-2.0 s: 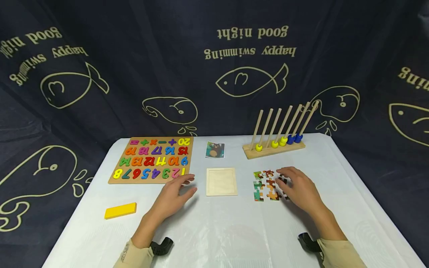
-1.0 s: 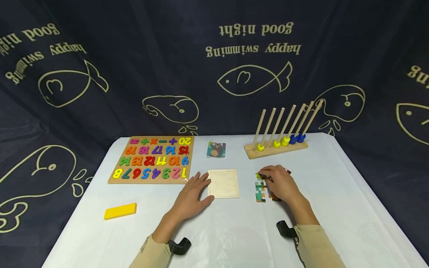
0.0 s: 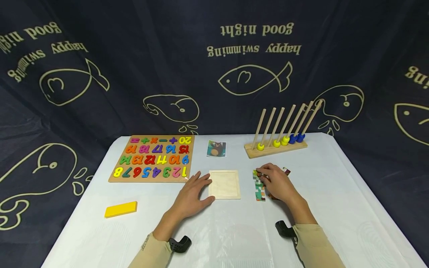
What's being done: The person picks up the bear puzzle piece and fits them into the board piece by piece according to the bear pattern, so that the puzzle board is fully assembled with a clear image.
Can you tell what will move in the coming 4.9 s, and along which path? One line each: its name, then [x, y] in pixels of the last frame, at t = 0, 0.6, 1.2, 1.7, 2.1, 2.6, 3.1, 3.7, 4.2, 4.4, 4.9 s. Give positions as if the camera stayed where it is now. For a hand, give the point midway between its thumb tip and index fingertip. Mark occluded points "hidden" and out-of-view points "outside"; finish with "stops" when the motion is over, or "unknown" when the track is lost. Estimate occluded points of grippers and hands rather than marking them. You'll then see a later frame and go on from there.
lime green corner puzzle piece: [257, 173] [238, 176] [226, 179] [222, 177] [219, 176] [215, 177] stops
right hand: [259, 174] [240, 177] [229, 180] [225, 183] [221, 184] [218, 184] [220, 180] [250, 171] [272, 169] [273, 172] [272, 174]

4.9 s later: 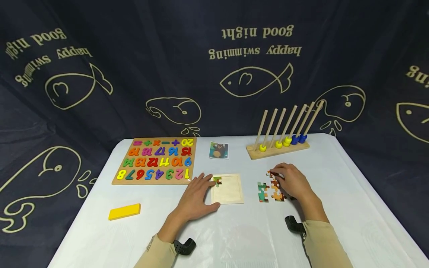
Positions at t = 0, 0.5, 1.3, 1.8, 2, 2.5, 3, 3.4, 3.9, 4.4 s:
bear face puzzle piece: [271, 174] [270, 173] [270, 174] [260, 174] [254, 175] [239, 179] [228, 182] stops
right hand: [275, 174] [273, 173] [273, 174] [263, 174] [257, 175] [241, 180] [231, 182] stops

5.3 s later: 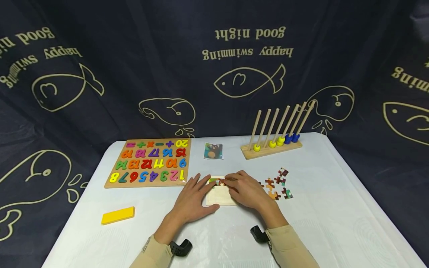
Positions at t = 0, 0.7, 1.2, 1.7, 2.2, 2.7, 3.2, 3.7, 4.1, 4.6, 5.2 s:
dark brown corner puzzle piece: [283, 172] [283, 172] [283, 172] [283, 172] [284, 172] [286, 173] [289, 173] [288, 172] [289, 173] [290, 171] [258, 173]
right hand: [227, 185] [227, 185] [226, 185] [237, 177] [280, 169] [287, 173] [288, 174] [289, 172] [290, 173] [289, 171] [259, 172]

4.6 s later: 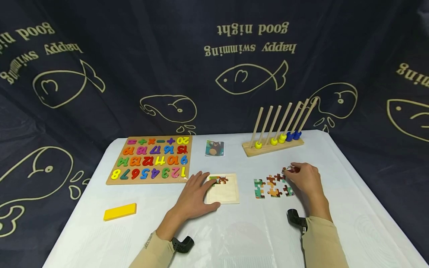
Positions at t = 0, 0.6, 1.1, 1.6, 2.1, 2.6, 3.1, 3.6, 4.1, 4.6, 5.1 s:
dark brown corner puzzle piece: [292, 169] [259, 171] [244, 177] [234, 181] [232, 182] stops
right hand: [290, 169] [260, 170] [244, 176] [234, 181] [233, 186] [233, 186] [232, 186] [232, 185] [234, 184] [260, 174] [263, 180]

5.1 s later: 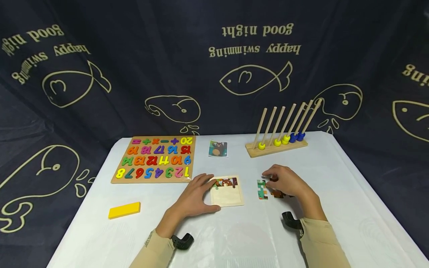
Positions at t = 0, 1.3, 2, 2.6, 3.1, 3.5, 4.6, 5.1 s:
teal green edge puzzle piece: [262, 183] [256, 179] [227, 189] [219, 191] stops
right hand: [267, 181] [257, 181] [228, 190] [224, 194] [222, 195] [222, 195] [261, 175] [276, 181]

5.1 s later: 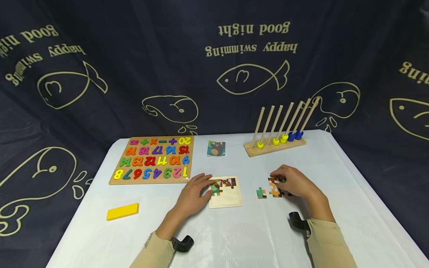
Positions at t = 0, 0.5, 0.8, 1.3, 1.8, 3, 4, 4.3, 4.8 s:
brown and orange center puzzle piece: [273, 181] [272, 180] [268, 181] [251, 184] [238, 187] [225, 191] stops
left hand: [213, 187] [213, 187] [214, 187] [215, 187] [214, 187] [220, 191] stops
right hand: [274, 181] [273, 180] [270, 181] [252, 184] [239, 186] [229, 191] stops

